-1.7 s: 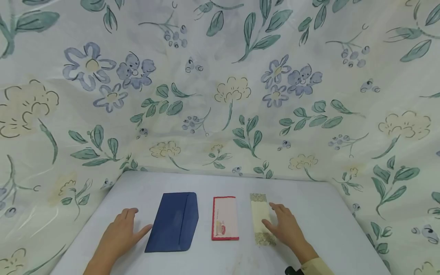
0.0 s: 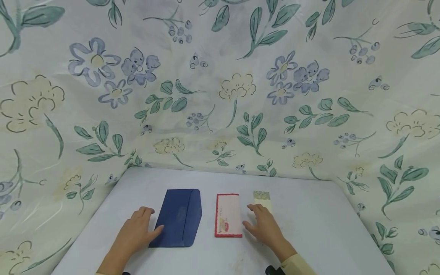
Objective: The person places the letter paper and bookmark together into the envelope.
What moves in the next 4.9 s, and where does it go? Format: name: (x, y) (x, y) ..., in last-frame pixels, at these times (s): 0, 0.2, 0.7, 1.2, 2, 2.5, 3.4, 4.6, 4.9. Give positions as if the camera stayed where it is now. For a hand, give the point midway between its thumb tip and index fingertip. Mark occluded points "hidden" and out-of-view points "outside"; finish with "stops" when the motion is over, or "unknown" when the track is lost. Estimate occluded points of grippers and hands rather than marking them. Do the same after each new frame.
left hand: (148, 219) (149, 219) (154, 218) (159, 220) (161, 220) (163, 219) (169, 218) stops
right hand: (233, 213) (231, 214) (227, 214) (223, 214) (214, 218) (211, 219) (208, 219) stops

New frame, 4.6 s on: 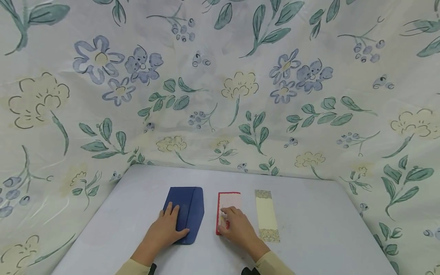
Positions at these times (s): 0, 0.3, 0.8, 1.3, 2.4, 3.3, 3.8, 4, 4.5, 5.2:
left hand: (173, 217) (174, 217) (176, 218) (178, 218) (178, 219) (188, 220) (188, 220) (187, 220) (186, 218) (185, 216)
right hand: (209, 217) (207, 216) (204, 218) (199, 216) (195, 216) stops

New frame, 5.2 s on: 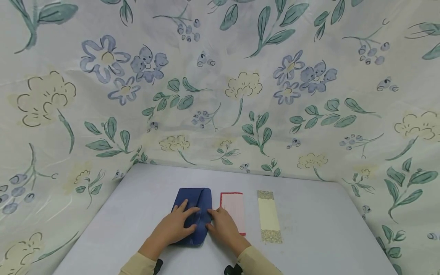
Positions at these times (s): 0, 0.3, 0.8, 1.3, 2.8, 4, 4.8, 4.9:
right hand: (197, 216) (197, 216) (197, 216) (197, 216) (200, 214) (201, 212) (205, 211) (206, 211)

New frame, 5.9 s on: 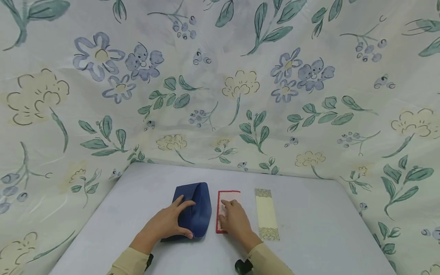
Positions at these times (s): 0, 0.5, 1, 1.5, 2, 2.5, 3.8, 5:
right hand: (210, 207) (212, 207) (214, 207) (216, 207) (218, 207) (221, 207) stops

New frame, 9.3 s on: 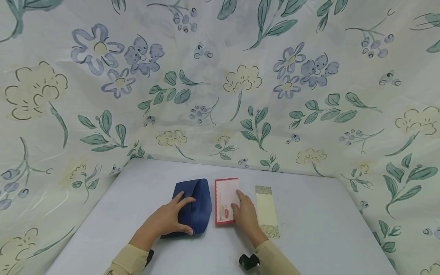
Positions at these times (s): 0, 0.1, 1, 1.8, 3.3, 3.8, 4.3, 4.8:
red-bordered letter paper: (227, 201) (227, 201) (223, 200) (220, 201) (213, 203) (209, 204) (207, 205) (205, 206)
right hand: (223, 196) (223, 195) (220, 194) (217, 195) (208, 198) (205, 199) (202, 199) (202, 201)

